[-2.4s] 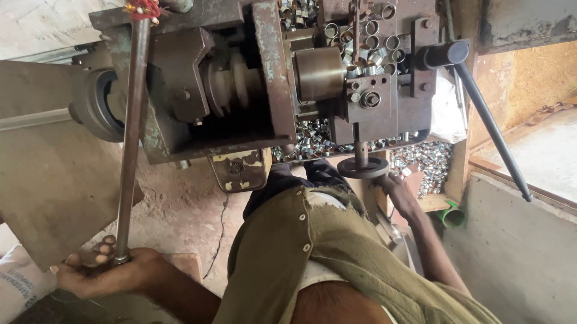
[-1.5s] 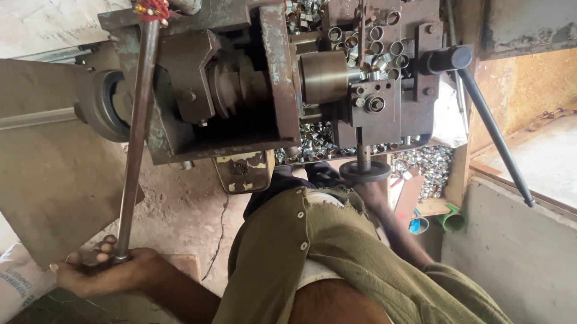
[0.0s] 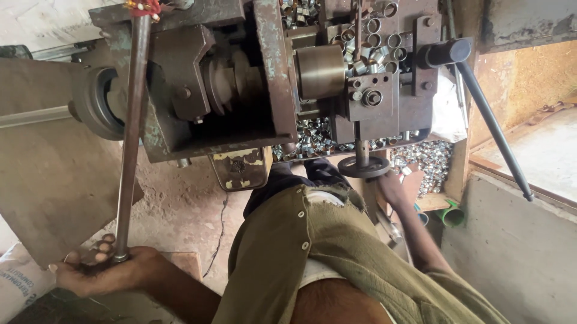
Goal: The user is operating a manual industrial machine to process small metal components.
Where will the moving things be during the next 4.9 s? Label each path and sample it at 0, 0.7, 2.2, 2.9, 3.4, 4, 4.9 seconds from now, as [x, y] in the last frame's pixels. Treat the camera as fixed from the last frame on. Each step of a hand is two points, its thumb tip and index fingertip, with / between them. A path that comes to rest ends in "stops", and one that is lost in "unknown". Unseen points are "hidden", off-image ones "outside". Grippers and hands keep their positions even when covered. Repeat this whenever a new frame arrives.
left hand: [85, 261]/[58, 259] [93, 249]/[60, 264] [77, 269]/[67, 257] [104, 247]/[70, 270] [86, 262]/[61, 263] [96, 249]/[66, 264] [84, 267]/[64, 260]
right hand: [372, 171]/[365, 171] [354, 179]/[350, 169] [347, 176]/[347, 168] [356, 171]/[350, 168] [357, 176]/[355, 170] [405, 164]/[382, 182] [376, 175]/[370, 176]

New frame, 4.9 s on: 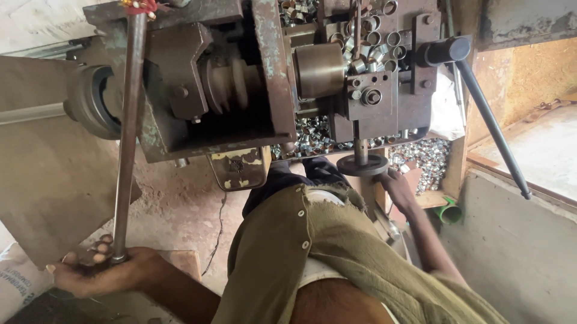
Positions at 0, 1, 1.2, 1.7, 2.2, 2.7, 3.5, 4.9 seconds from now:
left hand: [79, 266]/[58, 258] [71, 277]/[63, 254] [89, 256]/[63, 260] [91, 247]/[61, 262] [89, 252]/[61, 261] [70, 275]/[69, 255] [89, 249]/[59, 263] [86, 255]/[62, 255]
right hand: [375, 175]/[368, 176] [350, 176]/[349, 171] [377, 170]/[367, 168] [404, 163]/[386, 187] [352, 172]/[354, 168] [343, 175]/[343, 168] [347, 179]/[348, 172] [378, 179]/[370, 178]

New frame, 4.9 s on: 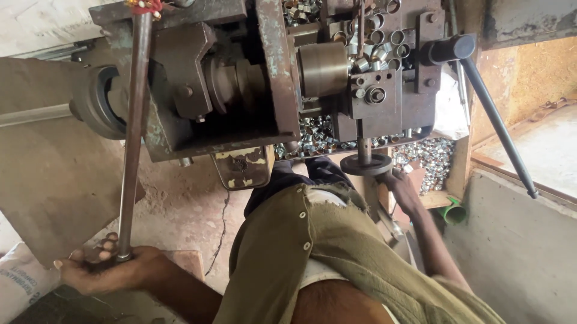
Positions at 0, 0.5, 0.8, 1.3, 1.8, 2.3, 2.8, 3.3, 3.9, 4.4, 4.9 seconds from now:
long steel lever with red thread: [133, 137] [138, 137] [136, 141] [139, 140] [137, 139] [138, 135] [143, 144] [137, 143] [140, 144] [138, 143] [135, 141]
left hand: [87, 257]/[62, 257] [109, 246]/[75, 267] [89, 257]/[62, 259] [92, 252]/[64, 261] [101, 247]/[69, 263] [88, 256]/[69, 256] [115, 250]/[76, 275] [96, 250]/[66, 267] [84, 270]/[73, 261] [96, 253]/[67, 265] [95, 251]/[64, 264]
right hand: [379, 178]/[371, 177] [353, 172]/[349, 169] [374, 175]/[365, 171] [400, 164]/[378, 169] [410, 161]/[392, 183] [358, 171]/[356, 172] [352, 173]/[355, 165] [373, 176]/[367, 176] [404, 163]/[384, 178] [396, 163]/[379, 181] [376, 186]/[368, 185]

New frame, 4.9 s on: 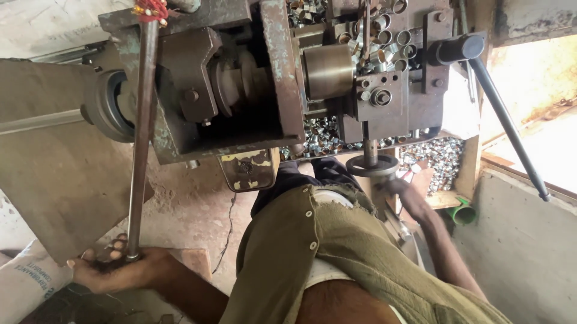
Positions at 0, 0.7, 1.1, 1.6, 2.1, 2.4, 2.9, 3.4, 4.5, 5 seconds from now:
left hand: [104, 248]/[74, 260] [102, 252]/[76, 259] [105, 254]/[83, 261] [118, 245]/[85, 261] [108, 246]/[77, 261] [102, 252]/[75, 261] [115, 248]/[81, 263] [98, 259]/[74, 262] [105, 256]/[79, 259] [113, 252]/[84, 262]
right hand: [383, 184]/[375, 183] [378, 180]/[378, 164] [385, 169]/[378, 169] [414, 160]/[400, 182] [349, 177]/[350, 171] [382, 177]/[374, 177] [356, 177]/[354, 171] [366, 179]/[359, 176] [351, 173]/[354, 171] [358, 175]/[357, 170]

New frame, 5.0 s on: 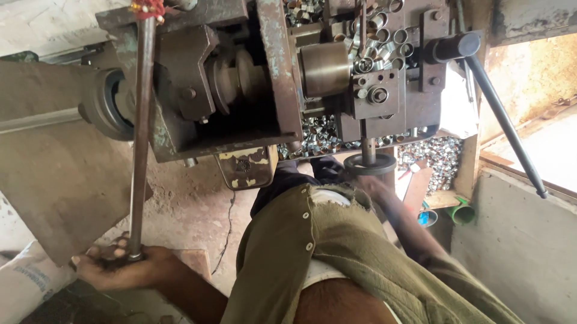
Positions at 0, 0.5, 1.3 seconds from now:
left hand: [111, 249]/[82, 258] [87, 269]/[73, 251] [105, 246]/[78, 255]
right hand: [357, 174]/[357, 170] [372, 180]/[371, 168] [415, 161]/[393, 176]

